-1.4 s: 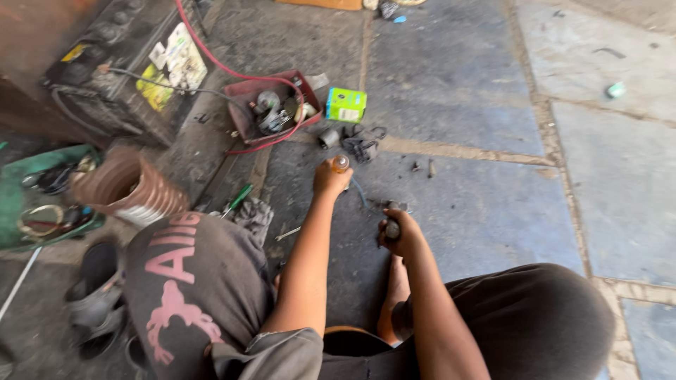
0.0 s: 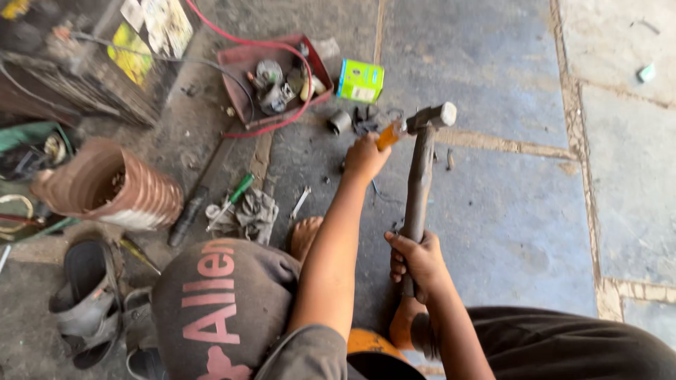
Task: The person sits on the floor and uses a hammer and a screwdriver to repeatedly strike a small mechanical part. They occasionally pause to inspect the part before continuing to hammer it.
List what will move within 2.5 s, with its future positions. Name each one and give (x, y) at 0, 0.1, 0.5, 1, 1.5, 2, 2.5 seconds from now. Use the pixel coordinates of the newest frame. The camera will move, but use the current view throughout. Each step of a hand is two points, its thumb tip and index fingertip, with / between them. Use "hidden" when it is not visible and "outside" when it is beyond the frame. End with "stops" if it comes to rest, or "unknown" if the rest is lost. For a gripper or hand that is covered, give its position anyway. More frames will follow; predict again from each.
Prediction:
hammer with dark handle: (419, 182) (421, 187) outside (471, 167) (657, 143) (480, 169) (627, 107)
orange-handled screwdriver: (384, 139) (383, 137) (383, 133) (394, 137) (401, 139) (390, 133) (396, 137)
left hand: (390, 145)/(382, 144) (390, 142)/(381, 140) (397, 136)/(386, 134) (401, 140)/(392, 140) (406, 138)/(397, 137) (398, 136)/(389, 137) (405, 139)/(393, 138)
right hand: (389, 237)/(403, 245) (400, 244)/(414, 250) (562, 191)/(582, 194) (439, 238)/(452, 247) (530, 184)/(554, 201) (445, 240)/(461, 249) (491, 193)/(515, 190)

